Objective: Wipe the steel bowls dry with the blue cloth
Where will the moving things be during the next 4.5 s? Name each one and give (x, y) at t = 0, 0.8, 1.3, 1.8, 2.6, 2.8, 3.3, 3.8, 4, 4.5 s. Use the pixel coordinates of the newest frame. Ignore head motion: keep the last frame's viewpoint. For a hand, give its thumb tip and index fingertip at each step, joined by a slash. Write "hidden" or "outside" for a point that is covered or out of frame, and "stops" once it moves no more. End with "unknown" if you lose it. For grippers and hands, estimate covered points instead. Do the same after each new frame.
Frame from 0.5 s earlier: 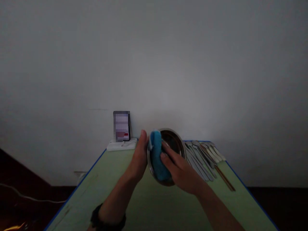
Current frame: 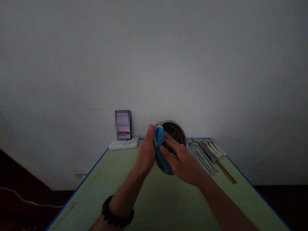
steel bowl: (170, 147) (170, 150) (155, 143) (172, 151) (168, 144) (164, 142) (173, 145) (164, 140) (163, 139) (163, 137)
blue cloth: (161, 150) (163, 150) (182, 135) (165, 142) (157, 148) (161, 149) (174, 133) (165, 146) (174, 141) (177, 135)
left hand: (153, 125)/(165, 129) (153, 124)/(164, 120) (148, 125)/(151, 121) (159, 127)/(166, 129) (153, 125)/(157, 121) (153, 124)/(155, 119) (160, 129)/(162, 122) (149, 125)/(152, 119) (150, 124)/(152, 119) (147, 123)/(150, 117)
right hand: (160, 149)/(152, 136) (163, 152)/(155, 133) (187, 132)/(184, 128) (165, 148)/(166, 142) (159, 158)/(147, 142) (167, 162)/(149, 153) (173, 144)/(164, 130) (170, 160)/(156, 149) (168, 156)/(165, 145) (173, 138)/(177, 124)

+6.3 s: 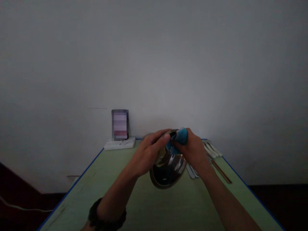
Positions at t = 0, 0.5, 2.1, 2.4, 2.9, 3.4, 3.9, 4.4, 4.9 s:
steel bowl: (168, 160) (165, 139) (166, 158) (166, 160) (169, 137) (168, 146) (158, 127) (161, 131) (160, 135)
blue cloth: (178, 140) (179, 140) (177, 139) (175, 139) (185, 132) (183, 131) (180, 134) (179, 138) (180, 140)
left hand: (171, 134)/(178, 128) (153, 127)/(153, 115) (161, 153)/(158, 160) (160, 150)/(164, 150) (164, 137)/(166, 138) unknown
right hand: (174, 139)/(181, 136) (175, 135)/(176, 141) (176, 140)/(176, 133) (175, 141)/(173, 132) (181, 131)/(184, 131) (180, 130)/(182, 127) (185, 125)/(175, 124) (179, 131)/(188, 122) (186, 127)/(188, 129)

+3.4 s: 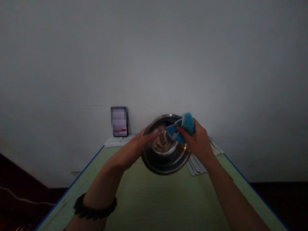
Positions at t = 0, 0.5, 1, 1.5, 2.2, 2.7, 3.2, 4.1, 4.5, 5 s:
steel bowl: (166, 144) (156, 124) (158, 128) (158, 132) (155, 135) (161, 146) (163, 149) (160, 132) (159, 156) (161, 144)
blue cloth: (181, 128) (178, 131) (177, 135) (179, 138) (188, 140) (193, 122) (174, 141) (173, 139) (174, 147) (177, 144)
right hand: (179, 127)/(181, 124) (184, 122)/(174, 121) (177, 128)/(187, 119) (185, 124)/(187, 126) (196, 119)/(197, 129) (191, 124)/(188, 119) (173, 133)/(178, 119) (174, 129)/(174, 138) (171, 139)/(176, 137) (174, 136)/(176, 132)

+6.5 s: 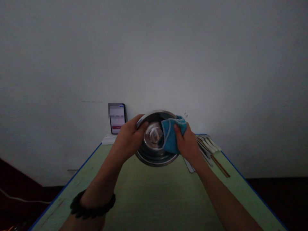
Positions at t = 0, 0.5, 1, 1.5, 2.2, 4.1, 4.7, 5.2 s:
steel bowl: (158, 138) (162, 164) (155, 140) (155, 161) (163, 133) hidden (162, 130) (175, 139)
blue cloth: (173, 133) (177, 150) (170, 136) (171, 148) (175, 137) (157, 145) (160, 142) (166, 130)
left hand: (149, 123)/(152, 120) (156, 139)/(158, 142) (150, 124)/(156, 117) (152, 130)/(157, 120) (153, 121)/(150, 108) unknown
right hand: (175, 125)/(175, 126) (172, 140)/(174, 138) (170, 128)/(172, 125) (167, 137)/(165, 130) (174, 129)/(172, 130) (158, 150)/(147, 145) (165, 149)/(154, 147) (169, 133)/(163, 125)

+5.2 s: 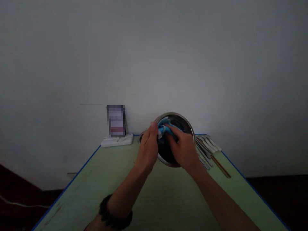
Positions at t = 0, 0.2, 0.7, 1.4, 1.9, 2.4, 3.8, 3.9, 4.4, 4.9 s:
steel bowl: (174, 139) (168, 138) (161, 140) (159, 127) (159, 131) (161, 135) (161, 154) (161, 155) (153, 139) (132, 119)
blue cloth: (165, 130) (159, 138) (166, 131) (155, 140) (166, 129) (172, 135) (169, 145) (168, 146) (167, 138) (143, 117)
left hand: (156, 122)/(165, 123) (150, 119)/(158, 120) (154, 121)/(162, 118) (143, 118)/(148, 112) (142, 116)/(147, 111) (147, 117)/(153, 114) (154, 126)/(161, 127) (154, 127)/(162, 127) (141, 121)/(149, 118) (122, 111)/(125, 111)
right hand: (167, 134)/(162, 125) (158, 144)/(149, 135) (166, 142)/(154, 130) (147, 151)/(139, 138) (163, 138)/(161, 126) (170, 135)/(184, 117) (166, 139)/(175, 138) (167, 140)/(175, 138) (168, 128)/(173, 132) (145, 108)/(149, 107)

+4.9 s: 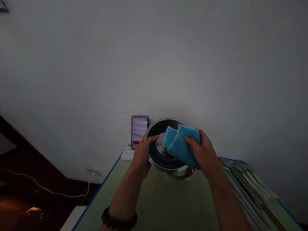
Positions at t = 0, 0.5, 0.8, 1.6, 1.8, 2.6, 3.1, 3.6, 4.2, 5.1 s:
steel bowl: (168, 146) (158, 141) (167, 144) (160, 142) (166, 146) (202, 186) (219, 220) (200, 179) (200, 180) (202, 187)
blue cloth: (183, 146) (176, 140) (190, 136) (163, 139) (169, 144) (214, 189) (265, 188) (214, 200) (207, 188) (245, 178)
left hand: (158, 135)/(159, 132) (147, 132)/(148, 129) (155, 134)/(152, 131) (149, 132)/(148, 128) (154, 134)/(153, 129) (195, 159)/(193, 144) (212, 177)/(212, 165) (191, 160)/(185, 144) (191, 160)/(189, 145) (193, 160)/(193, 150)
right hand: (188, 135)/(189, 131) (183, 126)/(189, 123) (201, 124)/(203, 122) (167, 144)/(166, 132) (172, 150)/(172, 134) (234, 224)/(214, 187) (284, 184)/(286, 178) (235, 223)/(218, 196) (221, 192)/(220, 163) (247, 199)/(270, 161)

